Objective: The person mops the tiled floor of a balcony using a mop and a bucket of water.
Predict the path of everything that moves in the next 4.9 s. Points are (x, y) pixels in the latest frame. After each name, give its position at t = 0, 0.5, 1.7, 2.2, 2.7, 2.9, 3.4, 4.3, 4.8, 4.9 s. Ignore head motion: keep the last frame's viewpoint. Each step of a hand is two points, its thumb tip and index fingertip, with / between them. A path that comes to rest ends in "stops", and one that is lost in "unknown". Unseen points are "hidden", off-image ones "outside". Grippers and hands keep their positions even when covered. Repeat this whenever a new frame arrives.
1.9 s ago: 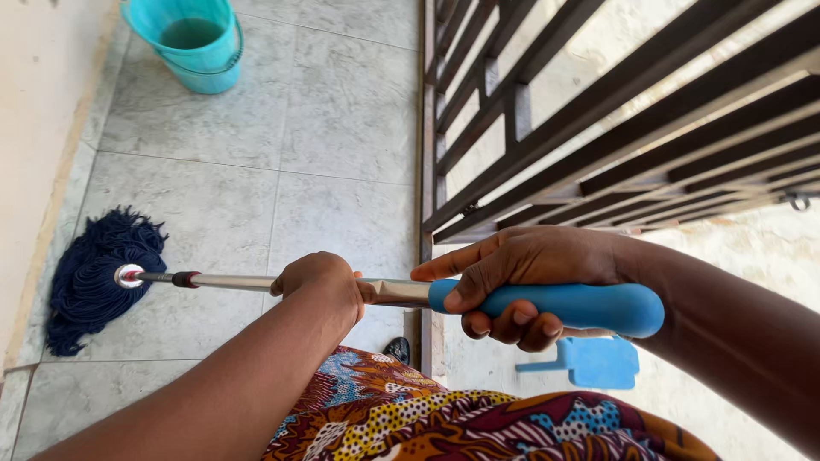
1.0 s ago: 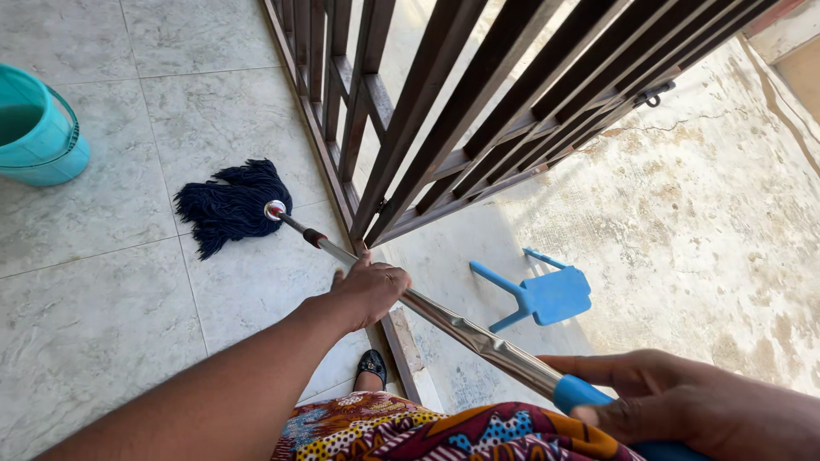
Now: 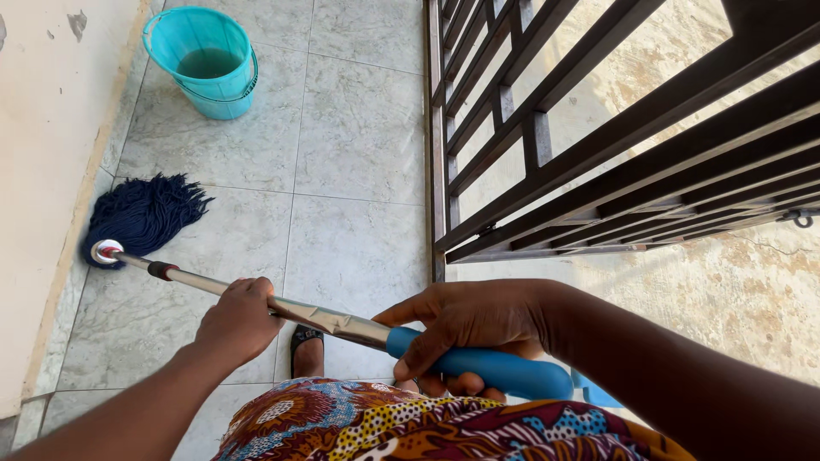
string mop with dark blue head and metal handle: (200, 282) (339, 276) (305, 242) (259, 280) (455, 256) (499, 278) (441, 290) (248, 391) outside outside
left hand: (283, 317)/(266, 306) (399, 323)/(381, 312) (367, 305)/(359, 291) (354, 324)/(330, 308) (507, 320)/(485, 301) (547, 374)/(530, 333) (473, 411)/(469, 380) (298, 421)/(300, 407) outside outside
right hand: (403, 367)/(371, 340) (552, 393)/(504, 357) (487, 361)/(449, 352) (452, 327)/(413, 334) (662, 396)/(616, 362) outside/(666, 452) outside outside outside outside

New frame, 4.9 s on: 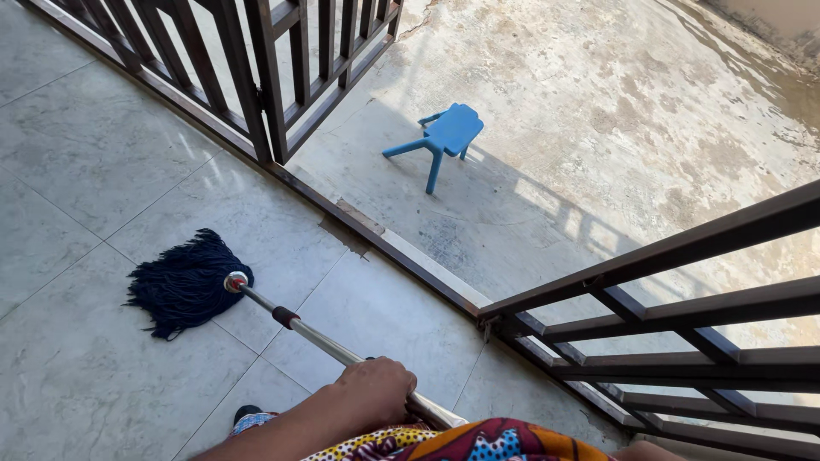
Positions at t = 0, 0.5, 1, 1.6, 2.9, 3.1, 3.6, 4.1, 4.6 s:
string mop with dark blue head and metal handle: (327, 344) (57, 320) (77, 333) (415, 337) outside outside (352, 341) (398, 361) (153, 345)
left hand: (414, 421)/(398, 403) (189, 357)/(179, 336) (215, 337)/(190, 323) (483, 425)/(465, 371) (217, 439)/(189, 426) (266, 428)/(249, 419) (428, 383)/(422, 367) outside/(478, 450) (272, 388)/(265, 371)
right hand: (507, 453)/(483, 416) (167, 450)/(189, 369) (202, 435)/(225, 422) outside outside outside/(322, 439) outside/(540, 435) outside outside/(309, 459)

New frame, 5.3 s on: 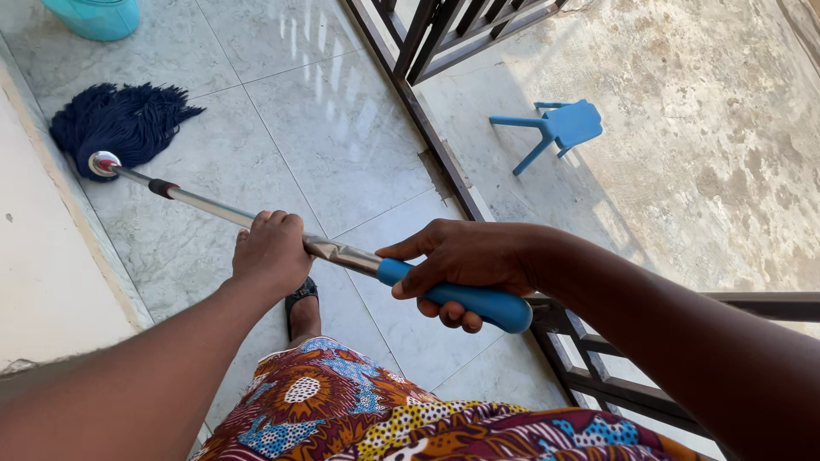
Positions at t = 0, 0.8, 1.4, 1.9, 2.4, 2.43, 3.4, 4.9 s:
string mop with dark blue head and metal handle: (213, 207) (540, 420) (414, 449) outside outside outside (581, 341) (534, 89)
left hand: (310, 253)/(295, 236) outside outside outside outside outside (594, 439)/(587, 411) (633, 172)/(607, 164)
right hand: (397, 294)/(374, 270) outside outside outside outside outside outside (718, 210)/(670, 205)

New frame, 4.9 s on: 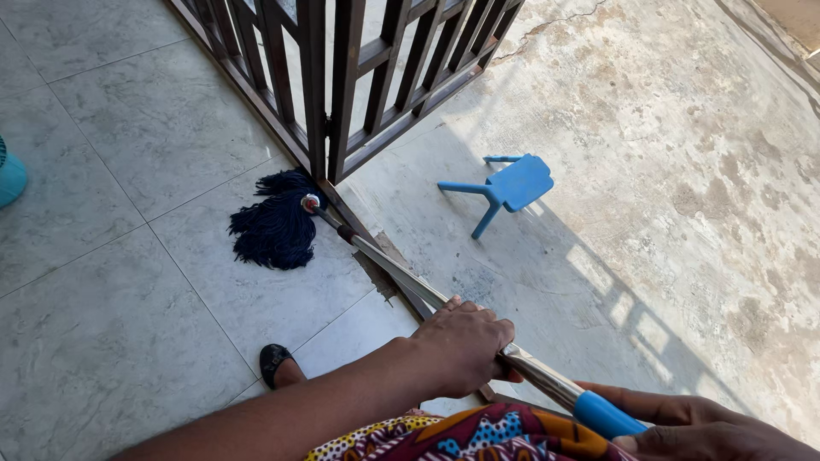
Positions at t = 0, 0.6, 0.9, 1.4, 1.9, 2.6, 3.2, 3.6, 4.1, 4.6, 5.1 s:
string mop with dark blue head and metal handle: (391, 268) (230, 132) (279, 182) (294, 209) (186, 61) (212, 35) outside outside (112, 11) (262, 109) (84, 183)
left hand: (513, 379)/(492, 350) (299, 206)/(285, 157) (373, 282)/(362, 230) (370, 309)/(380, 272) (264, 149)/(258, 109) (278, 105)/(284, 71) (139, 42)/(135, 27) (75, 38)/(66, 22) (228, 104)/(220, 85) (348, 204)/(344, 179) (231, 254)/(219, 233)
right hand: (621, 443)/(576, 399) (276, 182)/(283, 188) (413, 294)/(403, 288) (474, 332)/(476, 334) (258, 114)/(275, 132) (396, 128)/(388, 131) outside/(177, 27) outside (212, 4)/(230, 34) (394, 187)/(392, 199) (254, 252)/(279, 256)

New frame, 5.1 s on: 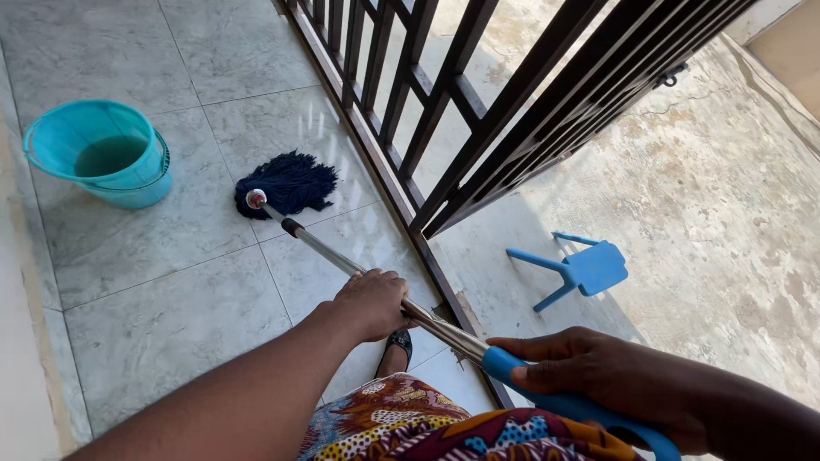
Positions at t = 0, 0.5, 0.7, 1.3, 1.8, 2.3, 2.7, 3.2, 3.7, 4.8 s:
string mop with dark blue head and metal handle: (329, 254) (131, 343) (158, 357) (445, 329) (481, 339) (273, 308) (245, 349) (490, 411) outside outside
left hand: (416, 332)/(399, 306) (264, 366)/(243, 354) (284, 367)/(262, 358) (498, 391)/(483, 368) (559, 436)/(537, 400) (341, 366)/(330, 348) (304, 391)/(295, 351) outside/(494, 409) outside (414, 449)/(398, 437)
right hand: (519, 368)/(506, 362) (335, 400)/(319, 372) (361, 410)/(342, 379) outside/(622, 457) outside outside/(401, 432) outside outside outside outside

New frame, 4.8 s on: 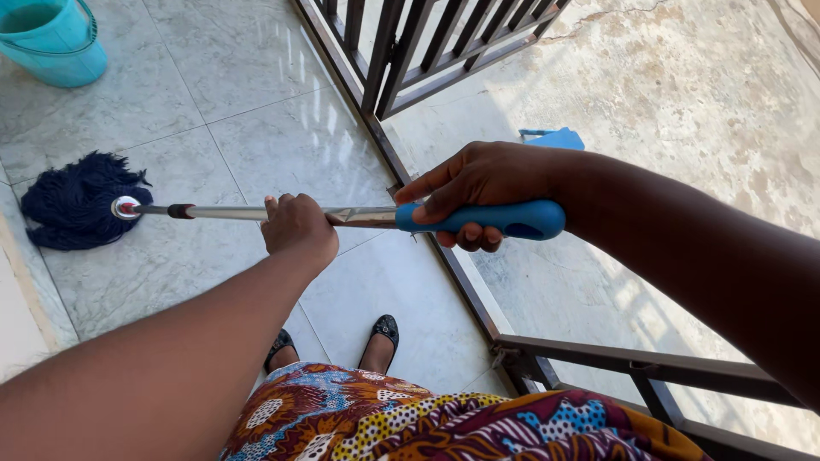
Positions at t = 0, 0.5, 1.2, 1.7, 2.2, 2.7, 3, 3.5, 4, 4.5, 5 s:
string mop with dark blue head and metal handle: (231, 213) (392, 195) (204, 178) (120, 244) (359, 195) (390, 208) (280, 177) (127, 253) (175, 247) (337, 189) (355, 197)
left hand: (325, 224)/(311, 218) (441, 269)/(437, 242) (309, 236)/(292, 221) (293, 254)/(250, 240) (437, 255)/(426, 246) (466, 296)/(453, 274) (354, 240)/(338, 232) (280, 256)/(254, 254) (305, 252)/(292, 240) (405, 248)/(404, 239) (419, 298)/(405, 274)
right hand: (420, 214)/(400, 200) (540, 331)/(519, 316) (351, 244)/(351, 256) (332, 245)/(312, 238) (535, 293)/(512, 269) (572, 334)/(536, 314) (410, 284)/(394, 264) (350, 266)/(309, 238) (394, 248)/(359, 222) (507, 312)/(483, 265) (523, 339)/(477, 322)

